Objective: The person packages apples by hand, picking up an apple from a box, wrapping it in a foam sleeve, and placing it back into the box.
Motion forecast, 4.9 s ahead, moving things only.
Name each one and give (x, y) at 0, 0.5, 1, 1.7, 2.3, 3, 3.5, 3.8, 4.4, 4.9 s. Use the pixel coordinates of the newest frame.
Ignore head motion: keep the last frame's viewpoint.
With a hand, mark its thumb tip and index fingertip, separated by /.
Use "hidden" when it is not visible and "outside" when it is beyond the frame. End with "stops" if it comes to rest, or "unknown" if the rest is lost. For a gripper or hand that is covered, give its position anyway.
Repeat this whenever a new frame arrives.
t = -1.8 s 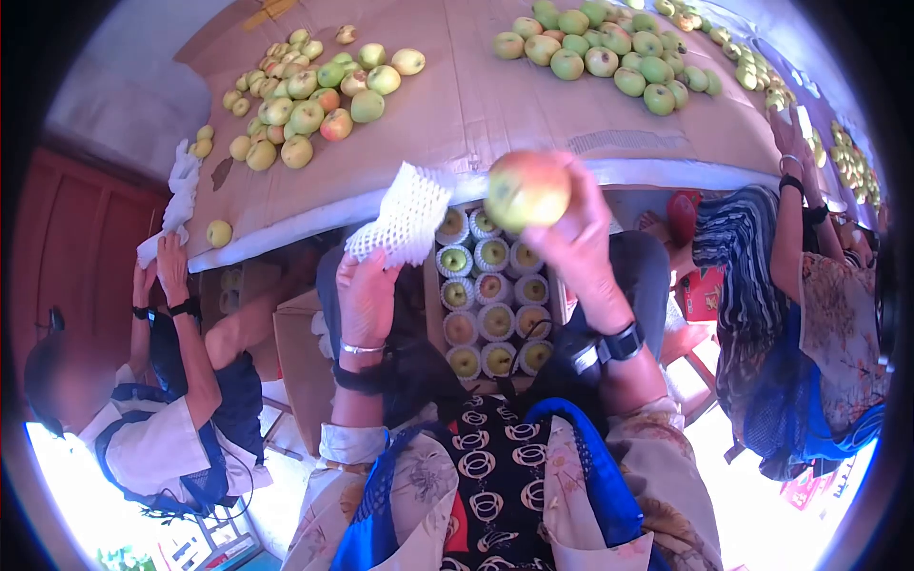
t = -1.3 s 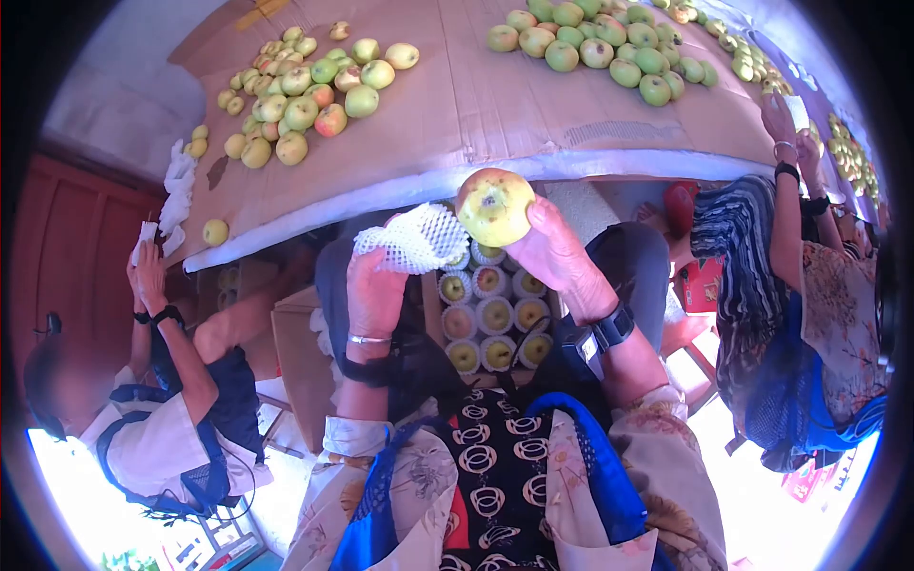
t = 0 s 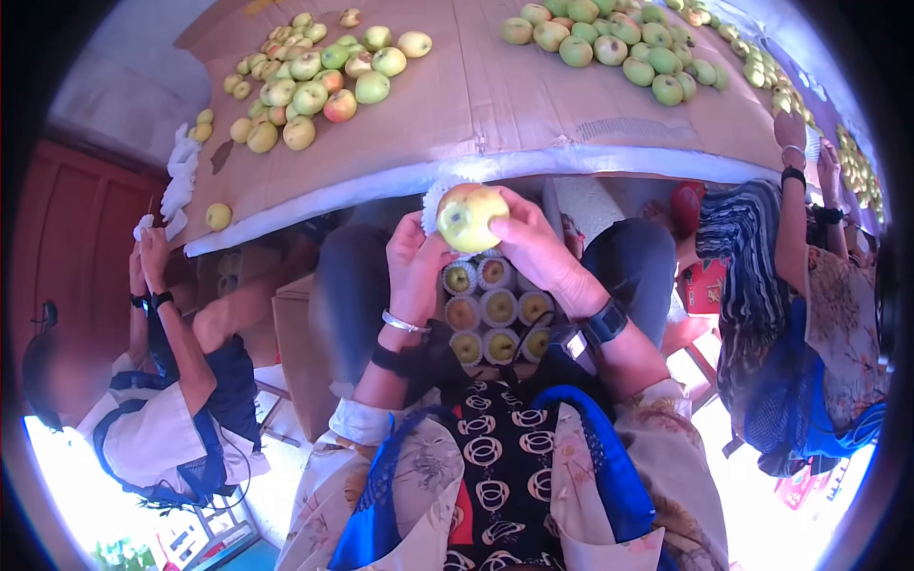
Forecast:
yellow-red apple: (473, 218) (468, 218) (484, 200) (438, 210) (414, 205) (473, 201) (479, 197) (474, 210) (444, 230) (416, 228)
white foam net sleeve: (440, 203) (430, 207) (465, 195) (429, 188) (415, 191) (469, 181) (469, 194) (467, 211) (446, 230) (420, 240)
left hand: (442, 227)/(440, 213) (429, 230)/(423, 223) (470, 231)/(460, 221) (446, 231)/(394, 199) (421, 225)/(383, 198) (437, 223)/(433, 204) (487, 252)/(475, 234) (376, 192)/(358, 160) (407, 202)/(438, 186) (376, 222)/(402, 202)
right hand: (487, 224)/(471, 200) (466, 245)/(487, 186) (481, 228)/(494, 165) (469, 222)/(475, 191) (452, 259)/(456, 229) (464, 231)/(496, 169) (482, 229)/(489, 173) (480, 239)/(474, 181) (453, 240)/(461, 198) (410, 276)/(433, 192)

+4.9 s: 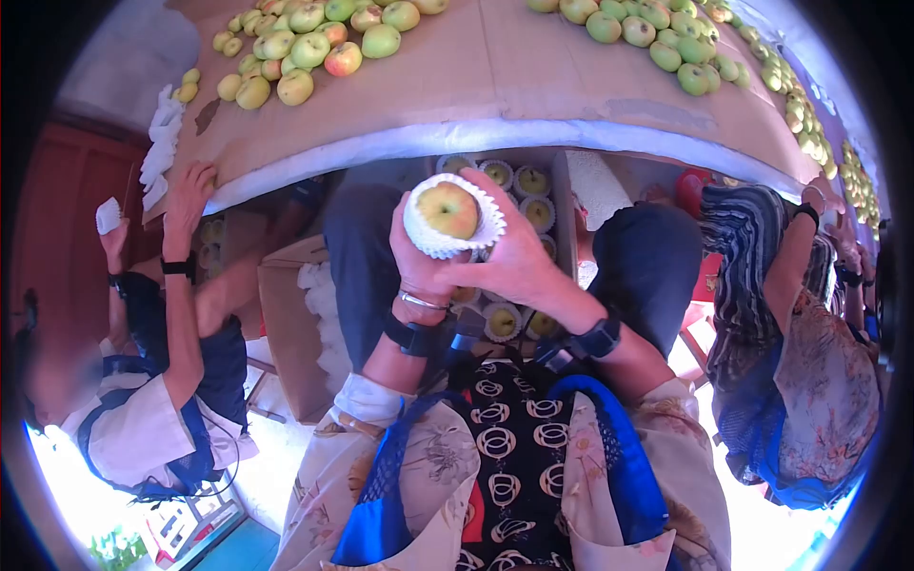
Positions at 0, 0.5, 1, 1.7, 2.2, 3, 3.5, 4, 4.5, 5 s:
yellow-red apple: (447, 214) (469, 203) (456, 209) (417, 215) (463, 235) (464, 235) (465, 235) (470, 245) (451, 233) (427, 223)
white foam net sleeve: (451, 228) (472, 214) (459, 219) (416, 227) (465, 233) (446, 234) (448, 235) (464, 247) (452, 245) (429, 228)
left hand: (397, 202)/(431, 183) (424, 189)/(454, 176) (409, 187)/(449, 168) (385, 197)/(419, 186) (421, 208)/(447, 204) (430, 219)/(443, 208) (438, 222)/(454, 212) (444, 222)/(473, 219) (412, 217)/(445, 186) (391, 213)/(430, 191)
right hand: (442, 270)/(471, 176) (443, 255)/(463, 172) (441, 265)/(456, 166) (477, 219)/(476, 196) (476, 231)/(470, 209) (453, 248)/(451, 199) (453, 242)/(461, 208) (468, 245)/(478, 220) (488, 202)/(481, 200) (476, 221)/(468, 199)

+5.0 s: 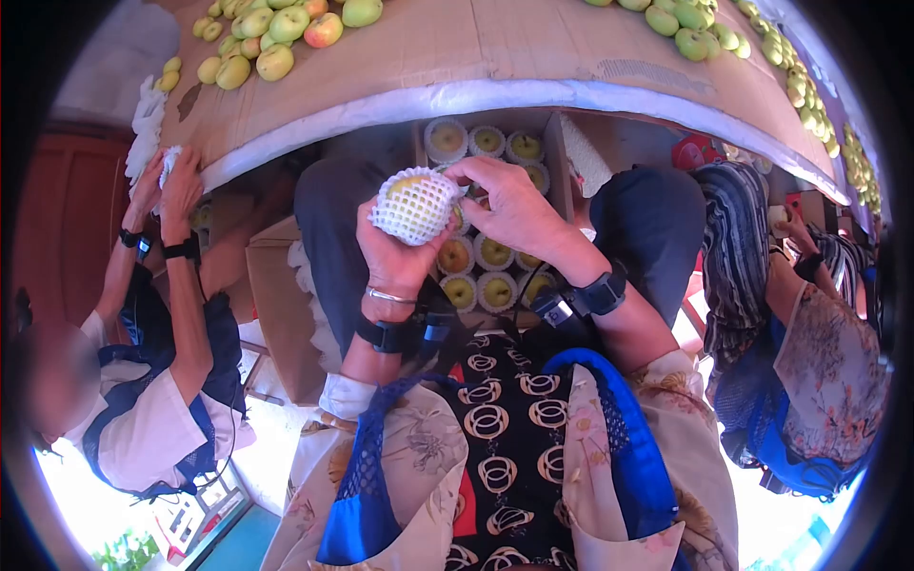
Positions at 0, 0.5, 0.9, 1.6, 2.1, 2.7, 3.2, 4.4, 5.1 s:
yellow-red apple: (414, 203) (413, 203) (425, 205) (412, 198) (430, 202) (450, 192) (419, 205) (506, 150) (490, 136)
white foam net sleeve: (416, 208) (414, 211) (426, 215) (409, 209) (430, 214) (448, 204) (418, 214) (506, 154) (489, 140)
left hand: (377, 194)/(417, 170) (376, 194)/(411, 173) (386, 194)/(414, 175) (377, 196)/(405, 172) (387, 188)/(424, 165) (459, 201)/(410, 165) (394, 195)/(418, 182) (277, 185)/(272, 172) (269, 180)/(265, 172)
right hand: (463, 201)/(455, 179) (449, 223)/(456, 191) (440, 229)/(440, 194) (429, 229)/(435, 214) (422, 264)/(449, 143) (428, 256)/(462, 142) (424, 233)/(443, 171) (511, 144)/(512, 155) (491, 130)/(499, 135)

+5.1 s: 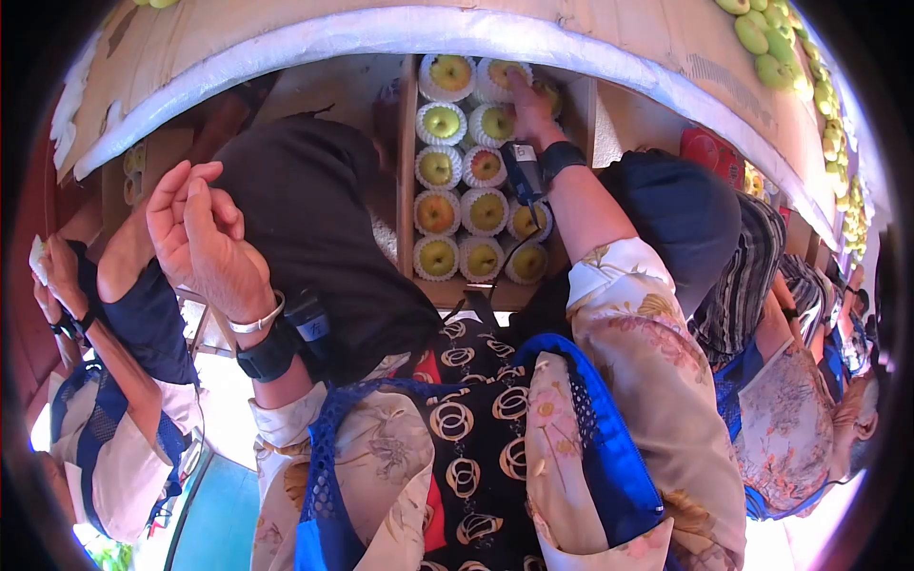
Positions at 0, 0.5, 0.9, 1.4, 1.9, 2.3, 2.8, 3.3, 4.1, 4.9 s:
right hand: (508, 71)/(512, 76) (501, 71)/(507, 76) (496, 68)/(510, 75) (492, 68)/(510, 72) (475, 82)/(520, 55) (478, 76)/(511, 53) (464, 75)/(497, 49) (473, 74)/(499, 49) (491, 68)/(520, 49) (427, 320)/(432, 285)

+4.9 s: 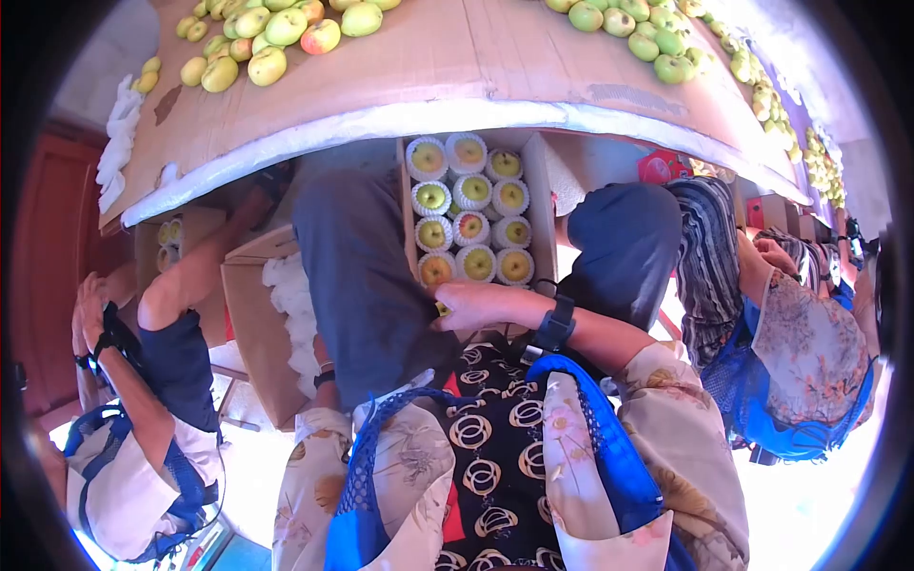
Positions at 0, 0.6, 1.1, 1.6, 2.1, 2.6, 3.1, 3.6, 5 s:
white foam net sleeve: hidden (371, 235) (463, 213) (450, 204) (447, 184) (459, 164) (442, 167) (439, 196) (441, 205)
left hand: (333, 339)/(323, 337) (332, 221)/(309, 205) (432, 202)/(403, 162) (433, 218)/(438, 204) (424, 207)/(414, 197) (440, 204)/(399, 183) (426, 202)/(423, 182) (392, 193)/(370, 174) (416, 207)/(421, 196)
right hand: (435, 328)/(438, 306) (433, 212)/(417, 204) (472, 187)/(455, 181) (478, 174)/(459, 163) (473, 186)/(470, 181) (490, 155)/(484, 157) (479, 177)/(473, 169) (472, 176)/(469, 160) (450, 209)/(460, 156)

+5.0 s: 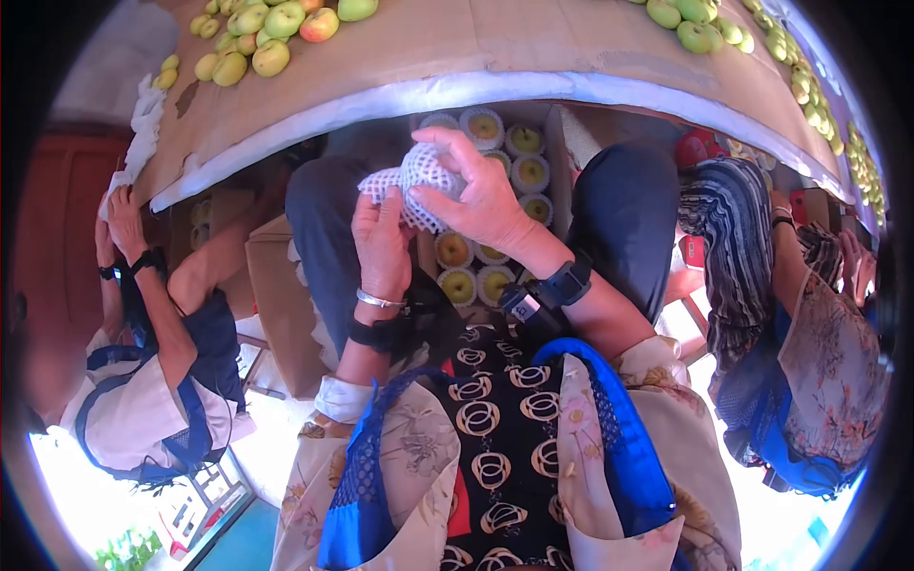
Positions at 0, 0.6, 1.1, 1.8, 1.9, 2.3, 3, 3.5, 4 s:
white foam net sleeve: (414, 187) (431, 174) (419, 177) (420, 210) (420, 211) (418, 186) (325, 125) (338, 123) (398, 122)
pale yellow blushed apple: outside outside outside outside outside outside outside outside (482, 16)
left hand: (393, 190)/(399, 178) (416, 193)/(393, 170) (401, 196)/(371, 170) (381, 185)/(365, 163) (382, 183)/(374, 161) (382, 167)/(391, 162) (289, 107)/(304, 100) (296, 106)/(311, 91) (354, 110)/(370, 96)
right hand: (417, 191)/(426, 135) (446, 147)/(455, 115) (456, 137)/(467, 108) (415, 192)/(412, 170) (412, 199)/(407, 178) (415, 159)/(418, 139) outside outside (475, 35)/outside

